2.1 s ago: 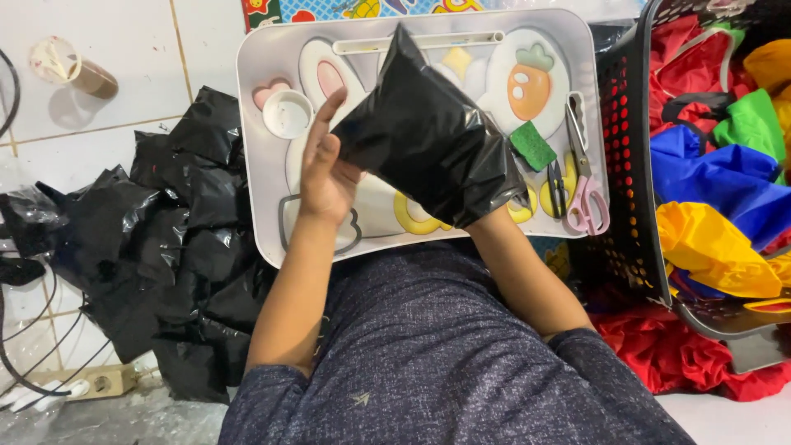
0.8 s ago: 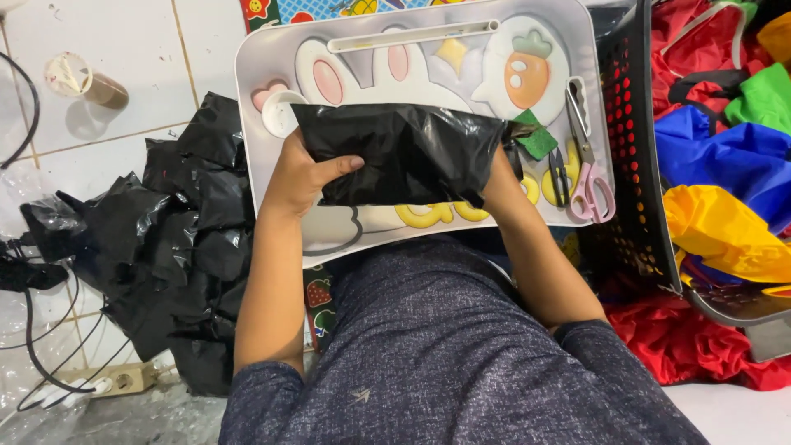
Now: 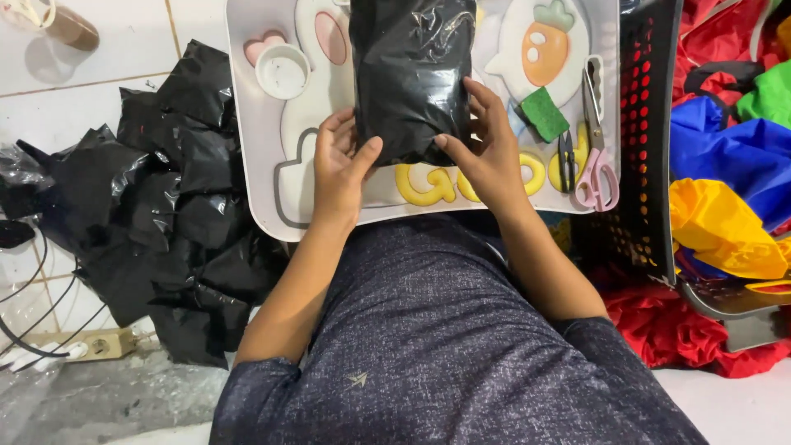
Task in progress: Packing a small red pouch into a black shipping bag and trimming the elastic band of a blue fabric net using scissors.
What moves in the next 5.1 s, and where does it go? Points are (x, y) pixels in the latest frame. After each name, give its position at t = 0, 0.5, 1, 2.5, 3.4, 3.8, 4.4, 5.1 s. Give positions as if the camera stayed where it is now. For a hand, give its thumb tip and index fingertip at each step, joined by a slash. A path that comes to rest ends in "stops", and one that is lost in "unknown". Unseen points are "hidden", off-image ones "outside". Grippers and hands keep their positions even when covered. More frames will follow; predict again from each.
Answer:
black plastic shipping bag: (414, 77) (411, 78) (402, 80) (411, 79) (406, 81) (406, 80) (414, 96) (407, 71)
left hand: (377, 147)/(356, 115) (400, 140)/(400, 91) (411, 137)/(401, 88) (414, 159)/(407, 106) (414, 152)/(405, 103) (415, 152)/(406, 103) (399, 157)/(402, 101) (368, 113)/(358, 92)
right hand: (441, 147)/(466, 84) (419, 135)/(434, 86) (407, 135)/(418, 82) (418, 152)/(415, 102) (423, 148)/(412, 102) (423, 148)/(412, 102) (448, 189)/(432, 139) (452, 104)/(457, 57)

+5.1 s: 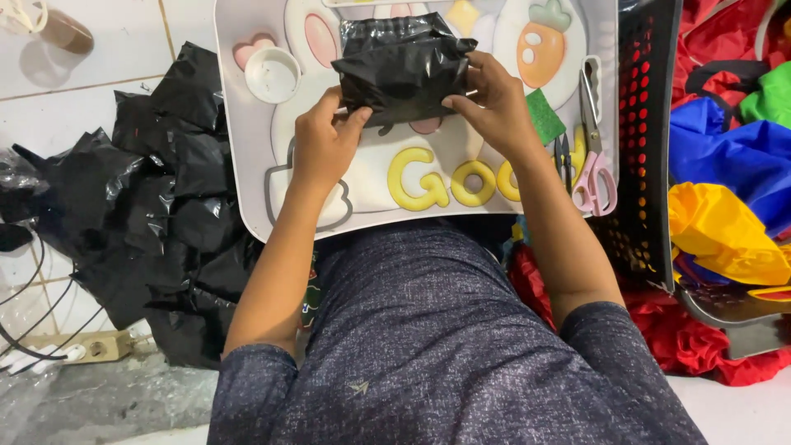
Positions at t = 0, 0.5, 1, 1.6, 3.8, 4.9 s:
black plastic shipping bag: (403, 74) (405, 69) (386, 74) (398, 67) hidden hidden
left hand: (365, 117)/(354, 96) (369, 78)/(350, 76) (377, 61)/(361, 26) (408, 58)/(391, 13) (92, 248)/(70, 238) (121, 214)/(102, 190)
right hand: (449, 107)/(453, 60) (451, 84)/(463, 46) (392, 79)/(397, 28) (399, 71)/(399, 22) (721, 410)/(675, 437) (554, 379)/(552, 412)

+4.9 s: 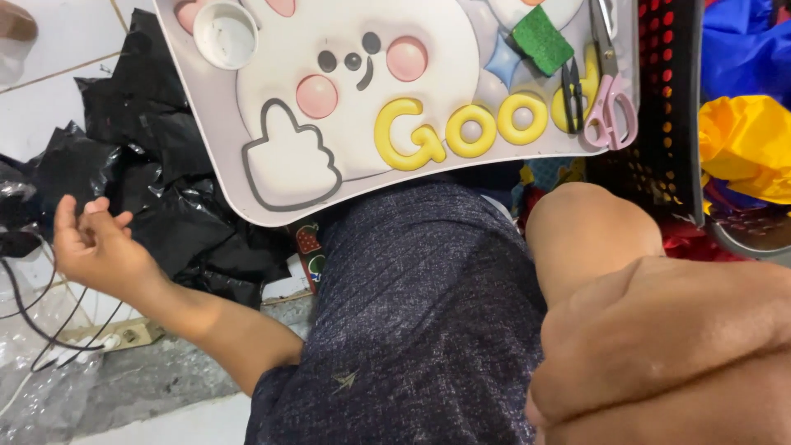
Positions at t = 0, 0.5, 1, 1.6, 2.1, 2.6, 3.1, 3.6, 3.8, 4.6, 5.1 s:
blue fabric cover with black elastic: (748, 49) (748, 49) (748, 49) hidden hidden (291, 61) (318, 16) (283, 13) (276, 38) (282, 90) (280, 21)
left hand: (92, 218)/(67, 195) (74, 213)/(48, 198) (202, 164)/(187, 142) (261, 145)/(258, 130) (402, 154)/(252, 27) (220, 65)/(225, 35) (120, 92)/(28, 75) (299, 106)/(307, 62) (273, 140)/(296, 106) (134, 131)/(128, 114) (131, 185)/(147, 129)
right hand: (516, 390)/(519, 421) (551, 364)/(556, 394) outside outside unknown

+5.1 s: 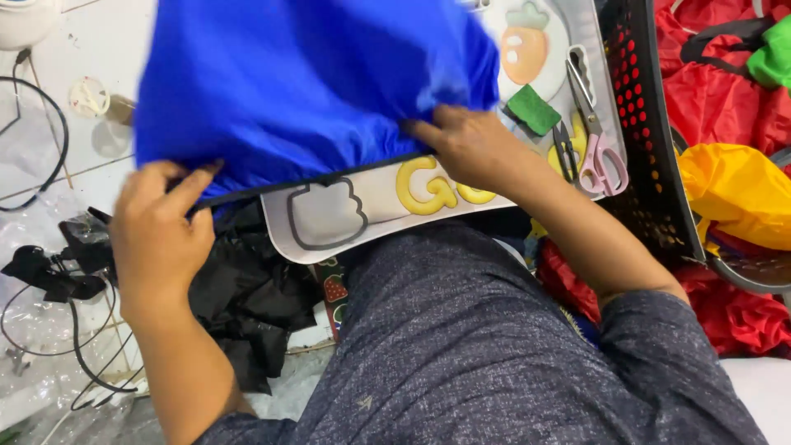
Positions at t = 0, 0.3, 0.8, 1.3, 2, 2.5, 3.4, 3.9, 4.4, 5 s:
blue fabric cover with black elastic: (315, 93) (270, 146) (351, 138) (340, 136) (350, 136) (390, 94) (372, 101) (356, 103) (348, 103) (350, 108)
black thread snips: (565, 151) (565, 151) (565, 151) (565, 151) (565, 151) (565, 151) (630, 141) (504, 111) (495, 111) (497, 114)
left hand: (196, 209)/(214, 167) (94, 173)/(100, 130) (242, 170)/(244, 143) (348, 145)/(343, 166) (364, 94)/(354, 76) (369, 39)/(368, 26) (444, 71)/(441, 51) (451, 88)/(446, 66) (453, 93)/(446, 85) (452, 84)/(451, 76)
right hand: (428, 138)/(410, 122) (483, 41)/(459, 5) (476, 92)/(468, 76) (478, 79)/(466, 69) (419, 177)/(412, 153) (576, 155)/(606, 144) (623, 151)/(639, 124) (496, 127)/(512, 95) (486, 123)/(499, 90) (491, 128)/(502, 106)

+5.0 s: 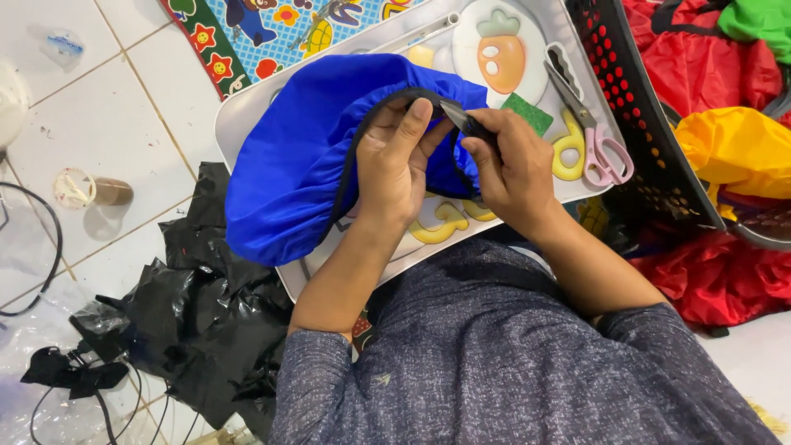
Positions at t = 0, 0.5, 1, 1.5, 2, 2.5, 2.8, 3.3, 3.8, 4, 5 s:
blue fabric cover with black elastic: (334, 146) (337, 148) (338, 144) (340, 144) (343, 146) (351, 131) (348, 123) (342, 122) (344, 122) (344, 122) (350, 129)
black thread snips: (467, 124) (479, 131) (470, 126) (470, 125) (467, 124) (539, 97) (520, 92) (492, 82) (492, 86) stops
left hand: (421, 106)/(419, 99) (426, 110)/(420, 103) (430, 124)/(423, 105) (428, 129)/(425, 107) (427, 131)/(423, 112) (424, 76)/(436, 66) (418, 60)/(434, 44) (438, 74)/(440, 47) (438, 79)/(436, 59) (440, 77)/(438, 58) (444, 84)/(440, 65)
right hand: (464, 137)/(470, 116) (468, 145)/(478, 113) (462, 143)/(477, 111) (460, 142)/(478, 110) (460, 145)/(474, 112) (529, 117)/(542, 81) (504, 112)/(523, 70) (479, 106)/(502, 64) (478, 110)/(493, 73) stops

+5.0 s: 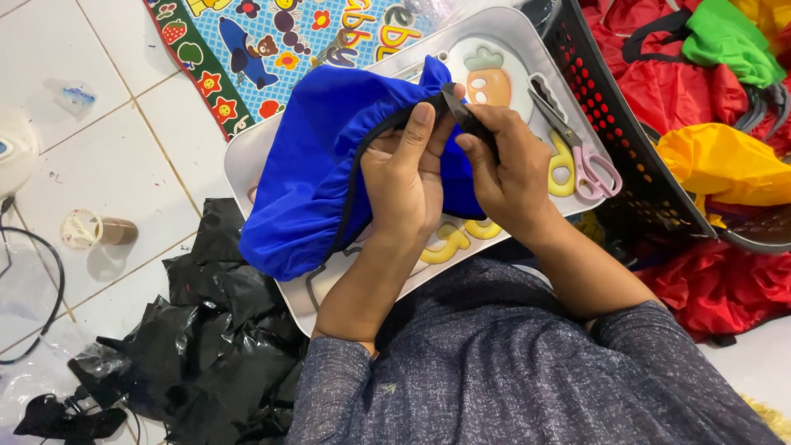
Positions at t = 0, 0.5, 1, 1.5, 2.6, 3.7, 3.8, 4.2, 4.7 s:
blue fabric cover with black elastic: (344, 158) (343, 159) (348, 153) (352, 162) (361, 164) (352, 170) (351, 172) (351, 165) (349, 165)
black thread snips: (470, 121) (474, 127) (472, 122) (500, 123) (501, 140) (472, 144) (475, 149) (482, 140) (483, 142)
left hand: (425, 117)/(420, 102) (428, 113)/(423, 97) (432, 122)/(428, 106) (432, 122)/(428, 112) (421, 112)/(422, 107) (438, 109)/(435, 123) (441, 112)/(437, 125) (434, 114)/(435, 115) (434, 117)/(438, 117)
right hand: (459, 136)/(466, 107) (460, 136)/(471, 105) (461, 136)/(466, 106) (487, 137)/(497, 101) (486, 156)/(495, 123) (463, 159)/(469, 122) (466, 161)/(472, 130) (470, 156)/(478, 126) (475, 162)/(485, 127)

